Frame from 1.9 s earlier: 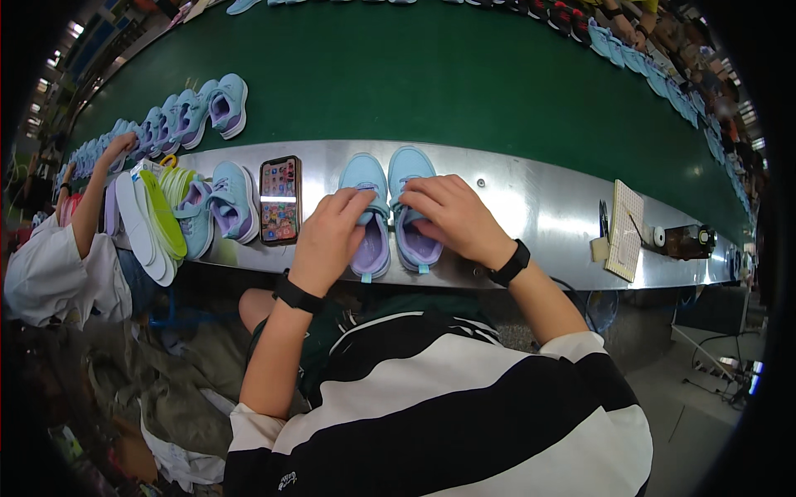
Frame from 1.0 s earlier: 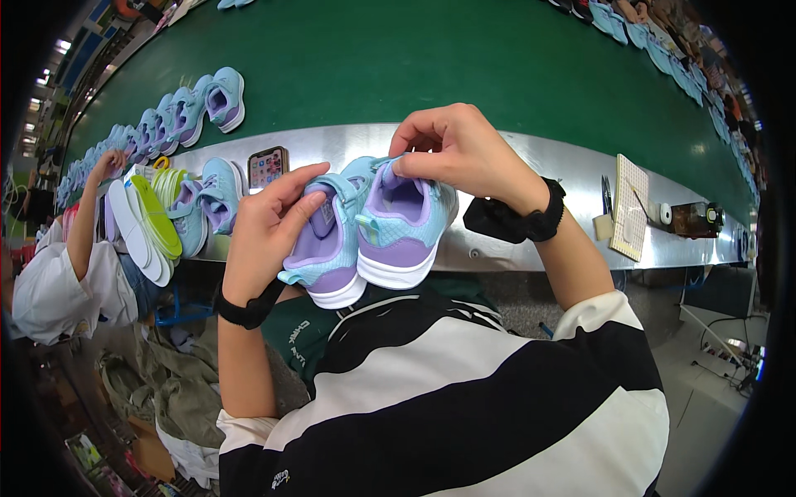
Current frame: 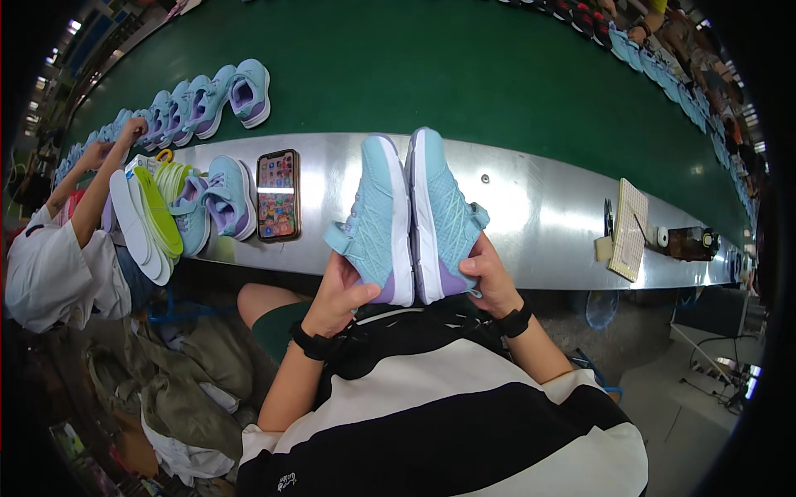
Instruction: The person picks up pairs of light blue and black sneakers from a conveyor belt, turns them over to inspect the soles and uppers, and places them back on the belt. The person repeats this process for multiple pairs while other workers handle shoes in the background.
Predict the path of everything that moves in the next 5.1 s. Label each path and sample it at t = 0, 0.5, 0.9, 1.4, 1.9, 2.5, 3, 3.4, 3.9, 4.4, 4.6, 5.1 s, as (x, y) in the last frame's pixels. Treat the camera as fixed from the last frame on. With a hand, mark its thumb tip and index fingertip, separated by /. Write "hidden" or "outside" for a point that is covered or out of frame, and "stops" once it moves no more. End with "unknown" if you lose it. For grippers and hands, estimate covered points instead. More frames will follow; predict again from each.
light blue sneaker, left foot: (379, 224) (360, 217) (361, 217) (355, 210) (377, 219) (373, 233) (376, 198) (380, 202) (402, 184) outside outside outside
light blue sneaker, right foot: (442, 217) (434, 209) (432, 208) (445, 196) (439, 208) (447, 223) (440, 184) (433, 196) (441, 210) (249, 2) outside outside
left hand: (377, 285)/(358, 221) (361, 294)/(348, 222) (368, 298)/(350, 223) (371, 287)/(329, 216) (380, 273)/(346, 224) (361, 252)/(338, 212) (338, 203)/(373, 192) (345, 209)/(353, 195) (350, 218)/(358, 207) (355, 233)/(357, 224) stops
right hand: (457, 264)/(448, 205) (451, 270)/(442, 198) (443, 275)/(440, 199) (443, 270)/(474, 193) (450, 261)/(465, 205) (461, 254)/(473, 203) (477, 177)/(440, 169) (471, 197)/(471, 175) (426, 206)/(425, 200) outside outside (312, 127)/(288, 97)

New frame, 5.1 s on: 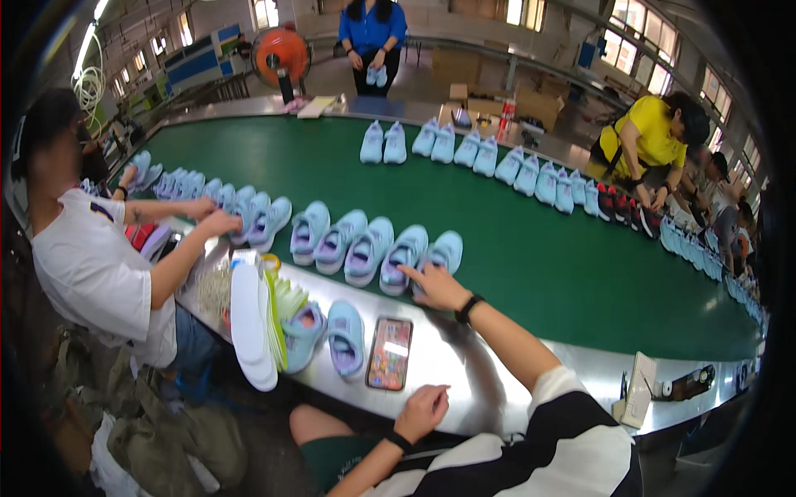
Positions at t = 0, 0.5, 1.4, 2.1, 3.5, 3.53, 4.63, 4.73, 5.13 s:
light blue sneaker, left foot: (403, 258) (464, 326) (451, 356) (452, 377) (449, 358) (449, 355) (356, 144) stops
light blue sneaker, right foot: (442, 257) (504, 315) (503, 364) (499, 376) (487, 361) (485, 365) (322, 147) stops
light blue sneaker, left foot: (341, 241) (341, 241) (341, 241) (341, 241) (341, 241) (341, 241) (395, 256) (397, 256) (435, 296)
light blue sneaker, right foot: (369, 250) (369, 250) (369, 250) (369, 250) (369, 250) (369, 250) (428, 263) (430, 261) (475, 297)
left hand: (445, 396)/(447, 387) (432, 392)/(425, 371) (432, 381)/(442, 365) (450, 412)/(445, 376) (416, 372)/(421, 360) (414, 371)/(419, 360) (427, 386)/(431, 380) (427, 386)/(431, 381) (420, 383)/(420, 372)
right hand: (415, 299)/(403, 266) (469, 371)/(474, 344) (503, 398)/(501, 366) (505, 411)/(511, 381) (480, 386)/(474, 383) (480, 383)/(475, 380) (384, 288)/(392, 258) (379, 293)/(387, 266) (437, 345)/(447, 316)

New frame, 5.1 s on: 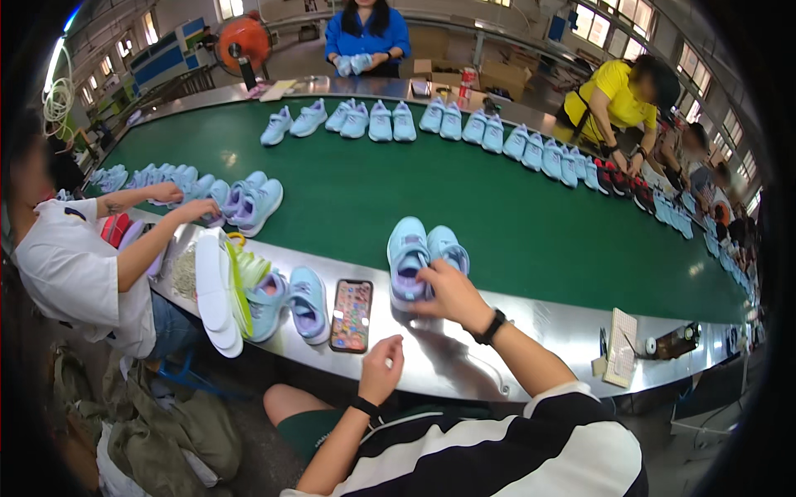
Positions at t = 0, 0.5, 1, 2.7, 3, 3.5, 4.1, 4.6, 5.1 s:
light blue sneaker, left foot: (408, 261) (412, 346) (395, 335) (409, 326) (422, 323) (417, 279) (288, 134) stops
light blue sneaker, right foot: (448, 258) (471, 331) (465, 332) (463, 320) (466, 321) (401, 317) (266, 133) stops
light blue sneaker, left foot: (245, 199) (245, 199) (245, 199) (245, 199) (245, 199) (245, 199) (245, 199) (298, 208) (341, 219)
light blue sneaker, right foot: (260, 206) (260, 206) (260, 206) (260, 206) (260, 206) (260, 206) (260, 206) (322, 212) (373, 211)
left hand: (401, 350)/(399, 338) (411, 371)/(401, 345) (389, 358)/(393, 338) (401, 334)/(404, 324) (404, 341)/(410, 330) (403, 347)/(402, 330) (405, 357)/(412, 350) (403, 359)/(406, 352) (400, 348)/(400, 337)
right hand: (413, 308)/(421, 279) (482, 358)/(485, 333) (476, 366)/(474, 329) (492, 320)/(491, 302) (469, 347)/(454, 341) (403, 291)/(418, 282) (281, 90)/(297, 91) (279, 242)/(283, 214) (346, 261)/(353, 240)

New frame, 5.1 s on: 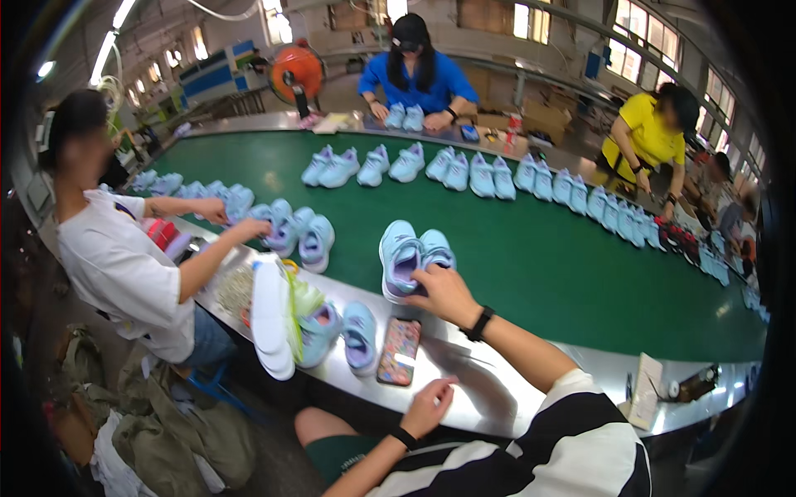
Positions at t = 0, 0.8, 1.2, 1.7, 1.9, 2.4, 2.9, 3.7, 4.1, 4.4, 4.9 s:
light blue sneaker, left foot: (400, 261) (453, 360) (455, 360) (457, 374) (449, 376) (453, 348) (451, 361) (345, 253) (297, 142) (334, 157) (334, 157)
light blue sneaker, right foot: (435, 256) (505, 365) (510, 362) (503, 373) (503, 378) (504, 345) (483, 360) (367, 284) (321, 145) (344, 161) (344, 161)
light blue sneaker, right foot: (316, 242) (316, 242) (316, 242) (316, 242) (316, 242) (316, 242) (316, 242) (316, 242) (316, 242) (316, 242) (342, 252)
left hand: (452, 391)/(452, 380) (439, 387)/(439, 366) (442, 404)/(434, 360) (450, 401)/(443, 364) (438, 381)/(433, 360) (436, 351)/(457, 348) (446, 376)/(459, 362) (364, 260)/(349, 252) (303, 85)/(297, 85) (323, 158)/(313, 157) (327, 255)/(317, 249)
right hand: (408, 304)/(416, 284) (508, 388)/(498, 374) (511, 396)/(522, 359) (505, 402)/(518, 367) (517, 383)/(519, 359) (529, 340)/(501, 335) (507, 376)/(501, 360) (515, 365)/(511, 362) (517, 372)/(512, 368) (518, 369)/(512, 366) (511, 359)/(506, 356)

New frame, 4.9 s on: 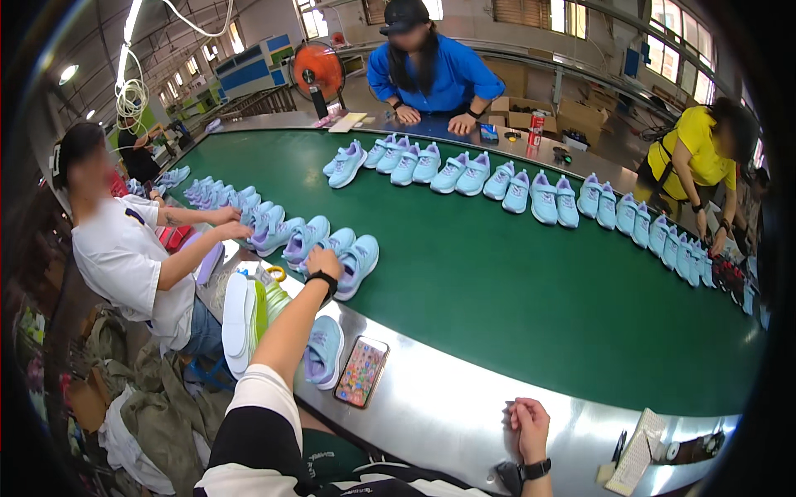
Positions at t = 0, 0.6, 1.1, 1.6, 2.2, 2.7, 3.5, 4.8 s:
light blue sneaker, left foot: (333, 250) (390, 316) (425, 394) (419, 390) (416, 404) (419, 390) (409, 411) (437, 407)
light blue sneaker, right foot: (357, 266) (423, 332) (478, 409) (477, 405) (468, 418) (474, 405) (471, 431) (467, 375)
left hand: (340, 269)/(330, 261) (388, 337)/(375, 322) (402, 418)/(409, 389) (391, 417)/(398, 386) (400, 423)/(401, 394) (392, 385)/(416, 385) (376, 425)/(387, 389) (430, 396)/(443, 386)
right hand: (520, 406)/(516, 401) (494, 409)/(499, 394) (478, 434)/(484, 413) (470, 439)/(488, 405) (468, 444)/(488, 413) (501, 408)/(477, 394) (481, 454)/(502, 411) (506, 424)/(506, 409)

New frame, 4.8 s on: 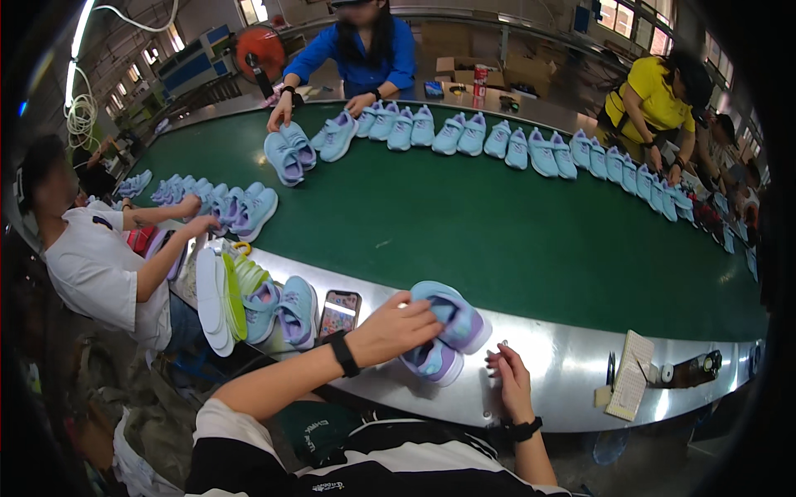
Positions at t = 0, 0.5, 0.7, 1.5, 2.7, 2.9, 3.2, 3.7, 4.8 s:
light blue sneaker, left foot: (429, 354) (265, 208) (256, 208) (245, 142) (303, 143) stops
light blue sneaker, right foot: (451, 316) (289, 228) (278, 223) (265, 139) (291, 135) stops
light blue sneaker, left foot: (244, 207) (244, 207) (244, 207) (244, 207) (305, 241) (361, 326) (375, 338) (369, 324) (369, 341)
light blue sneaker, right foot: (257, 214) (257, 214) (257, 214) (257, 214) (330, 254) (413, 342) (417, 346) (422, 331) (422, 348)
left hand: (421, 339)/(431, 327) (274, 225)/(260, 218) (261, 225)/(247, 221) (248, 119)/(240, 121) (319, 261)/(301, 237) (360, 346)/(352, 317) (368, 356)/(368, 335) (345, 341)/(361, 327) (354, 345)/(357, 325)
right hand: (498, 360)/(495, 347) (487, 364)/(487, 359) (483, 366)/(482, 359) (473, 366)/(471, 361) (453, 353)/(454, 348) (438, 356)/(450, 335) (430, 371)/(438, 353) (425, 364)/(432, 333) (437, 354)/(445, 331)

